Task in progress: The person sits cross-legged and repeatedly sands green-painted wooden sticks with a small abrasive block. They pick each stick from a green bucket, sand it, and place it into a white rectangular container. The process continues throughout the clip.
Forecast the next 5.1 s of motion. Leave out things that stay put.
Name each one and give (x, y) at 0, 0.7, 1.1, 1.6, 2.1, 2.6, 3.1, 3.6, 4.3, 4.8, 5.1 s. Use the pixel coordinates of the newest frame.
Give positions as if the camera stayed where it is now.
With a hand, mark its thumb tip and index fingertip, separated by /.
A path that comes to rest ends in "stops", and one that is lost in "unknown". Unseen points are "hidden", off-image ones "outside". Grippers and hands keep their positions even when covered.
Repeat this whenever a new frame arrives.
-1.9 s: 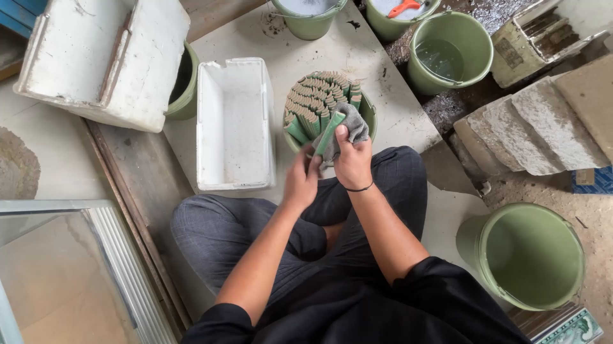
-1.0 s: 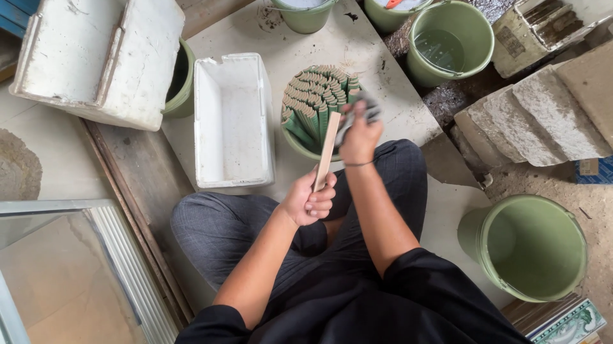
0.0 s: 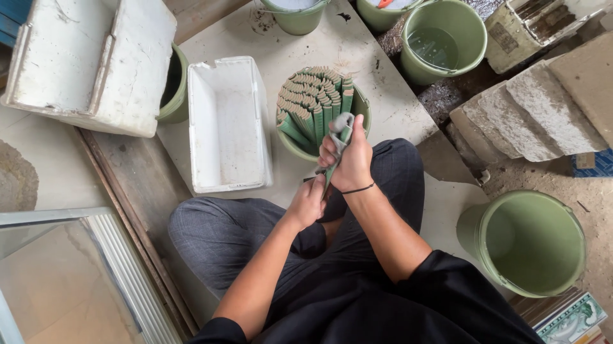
gray cloth: (341, 130) (334, 137) (335, 138) (331, 134) (305, 161) (314, 154) (320, 182) (294, 165) (300, 175) (305, 183) (310, 176)
green stick with tan back: (331, 166) (326, 165) (326, 158) (306, 157) (298, 150) (316, 163) (252, 149) (272, 145) (268, 159) (264, 161) (273, 139)
left hand: (322, 175)/(331, 195) (324, 181)/(323, 180) (321, 193)/(320, 189) (311, 193)/(318, 193) (308, 180)/(314, 188) (289, 143)/(296, 129) (208, 104)/(234, 110) (226, 112)/(254, 109) (226, 118)/(259, 88) (215, 119)/(244, 93) (292, 148)/(274, 132)
right hand: (362, 116)/(330, 126) (354, 126)/(357, 102) (347, 122)/(321, 126) (349, 113)/(324, 110) (294, 165)/(301, 164) (304, 149)/(317, 163) (310, 191)/(329, 196) (297, 170)/(292, 160) (294, 181)/(294, 173) (296, 197)/(294, 189) (309, 180)/(313, 166)

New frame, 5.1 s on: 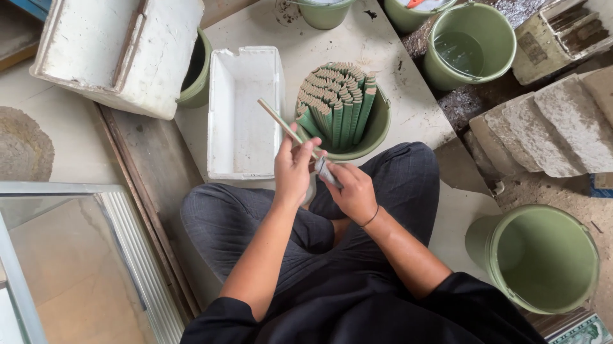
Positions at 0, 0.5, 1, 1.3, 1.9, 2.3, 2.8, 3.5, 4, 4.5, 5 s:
gray cloth: (325, 172) (322, 131) (346, 126) (343, 135) (333, 144) (315, 179) (327, 182) (323, 176) (323, 177) (322, 176) (328, 175)
green stick with tan back: (290, 132) (325, 178) (336, 179) (329, 175) (333, 184) (294, 153) (213, 63) (225, 74) (225, 68) stops
left hand: (309, 143)/(292, 125) (315, 158)/(337, 156) (328, 171)/(343, 164) (319, 167)/(331, 165) (319, 142)/(320, 143) (270, 115)/(274, 119) (197, 59)/(196, 43) (206, 70)/(212, 52) (208, 63)/(209, 42) (209, 54)/(211, 36) (307, 128)/(296, 110)
right hand: (323, 176)/(328, 163) (330, 133)/(326, 110) (353, 131)/(354, 111) (349, 132)/(346, 117) (329, 140)/(322, 160) (305, 194)/(305, 193) (319, 191)/(322, 192) (317, 185)/(320, 185) (316, 185)/(319, 185) (316, 184)/(320, 185) (322, 183)/(322, 179)

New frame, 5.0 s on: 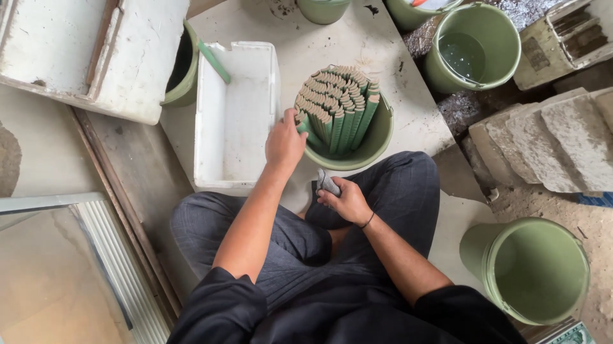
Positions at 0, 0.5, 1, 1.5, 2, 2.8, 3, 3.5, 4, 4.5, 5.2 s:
gray cloth: (328, 183) (362, 159) (339, 163) (366, 151) (375, 150) (366, 139) (359, 143) (351, 167) (340, 197) (370, 168) (344, 176)
green stick with tan back: (307, 131) (315, 151) (340, 149) (346, 191) (338, 181) (349, 178) (342, 176) (348, 179) (339, 196) (295, 160) (303, 162)
left hand: (306, 136)/(296, 116) (304, 145)/(303, 141) (322, 181)/(307, 154) (338, 192)/(349, 215) (323, 199)/(349, 206) (351, 197)/(340, 185) (347, 195)/(334, 180) (323, 175)/(317, 160) (331, 151)/(334, 149) (244, 105)/(257, 107) (259, 123)/(284, 111)
right hand: (321, 192)/(321, 187) (356, 162)/(345, 154) (329, 157)/(318, 163) (355, 156)/(347, 136) (389, 132)/(365, 119) (352, 143)/(349, 123) (337, 149)/(334, 130) (331, 172)/(330, 171) (318, 214)/(316, 213) (375, 161)/(373, 136) (329, 190)/(345, 153)

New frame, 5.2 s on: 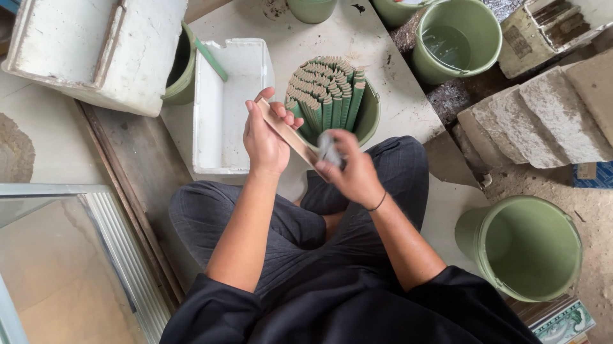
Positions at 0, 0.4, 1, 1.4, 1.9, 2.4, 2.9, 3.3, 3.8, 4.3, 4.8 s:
gray cloth: (329, 150) (293, 118) (332, 182) (285, 123) (321, 175) (321, 152) (326, 162) (328, 172) (341, 159) (335, 130) (329, 125)
green stick with tan back: (290, 138) (298, 144) (274, 142) (288, 147) (274, 141) (295, 146) (290, 150) (284, 148) (318, 114) (332, 116) (320, 161)
left hand: (247, 101)/(271, 91) (280, 111)/(305, 103) (220, 102)/(244, 92) (270, 110)/(284, 114) (223, 104)/(242, 107) (255, 119)/(285, 103) (231, 110)/(259, 100) (225, 101)/(253, 91) (323, 141)/(326, 133) (328, 163)/(327, 157) (320, 180)/(324, 179)
right hand: (316, 164)/(329, 129) (298, 133)/(296, 120) (341, 183)/(337, 177) (296, 140)/(291, 119) (323, 183)/(322, 169) (319, 153)/(320, 158) (322, 164)/(324, 177) (320, 173)/(319, 191) (335, 154)/(329, 176) (328, 133)/(325, 121) (316, 129)/(324, 116)

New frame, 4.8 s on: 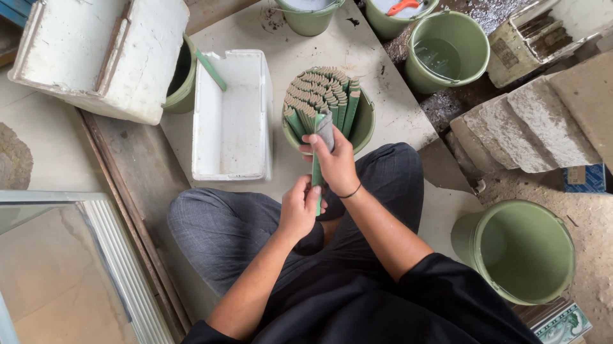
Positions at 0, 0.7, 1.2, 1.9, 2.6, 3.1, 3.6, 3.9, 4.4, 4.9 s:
gray cloth: (325, 132) (324, 138) (307, 177) (306, 182) (304, 180) (305, 180) (311, 176) (314, 176) (321, 173) (327, 164)
green stick with tan back: (317, 166) (317, 152) (276, 150) (216, 72) stops
left hand: (316, 185)/(320, 184) (305, 171)/(307, 179) (258, 127)/(262, 127) (207, 66)/(207, 55) (197, 77)/(203, 69) (205, 73)/(207, 46) (302, 122)/(293, 107) (293, 128)/(294, 116) (295, 130)/(291, 120) (308, 141)/(304, 130)
right hand: (313, 136)/(320, 123) (314, 139)/(306, 150) (296, 185)/(301, 192) (299, 188)/(306, 193) (298, 188)/(305, 193) (299, 187)/(306, 191) (305, 181)/(310, 187) (307, 180)/(310, 187) (310, 176)/(311, 185) (321, 167)/(318, 169)

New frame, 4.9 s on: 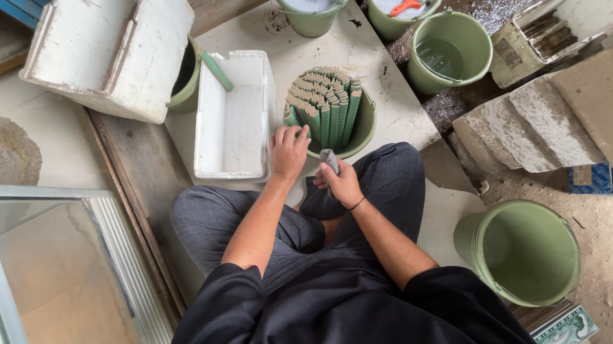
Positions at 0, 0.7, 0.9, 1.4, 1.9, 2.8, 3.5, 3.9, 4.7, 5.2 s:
gray cloth: (329, 161) (330, 131) (347, 122) (348, 125) (342, 129) (341, 141) (353, 130) (326, 137) (323, 162) (327, 159)
green stick with tan back: (295, 126) (323, 157) (329, 148) (337, 154) (321, 159) (330, 158) (331, 151) (330, 138) (292, 146) (289, 145)
left hand: (310, 138)/(306, 127) (311, 120)/(316, 114) (323, 160)/(320, 139) (329, 163)/(338, 154) (312, 173)/(334, 169) (325, 174)/(330, 185) (319, 171)/(326, 193) (323, 169)/(321, 176) (264, 94)/(277, 119) (257, 104)/(274, 122)
right hand: (322, 164)/(320, 166) (308, 131)/(308, 133) (333, 116)/(327, 135) (337, 119)/(335, 118) (374, 106)/(339, 97) (343, 116)/(335, 121) (378, 104)/(351, 114) (335, 116)/(320, 143) (331, 147)/(328, 165) (314, 160)/(327, 172)

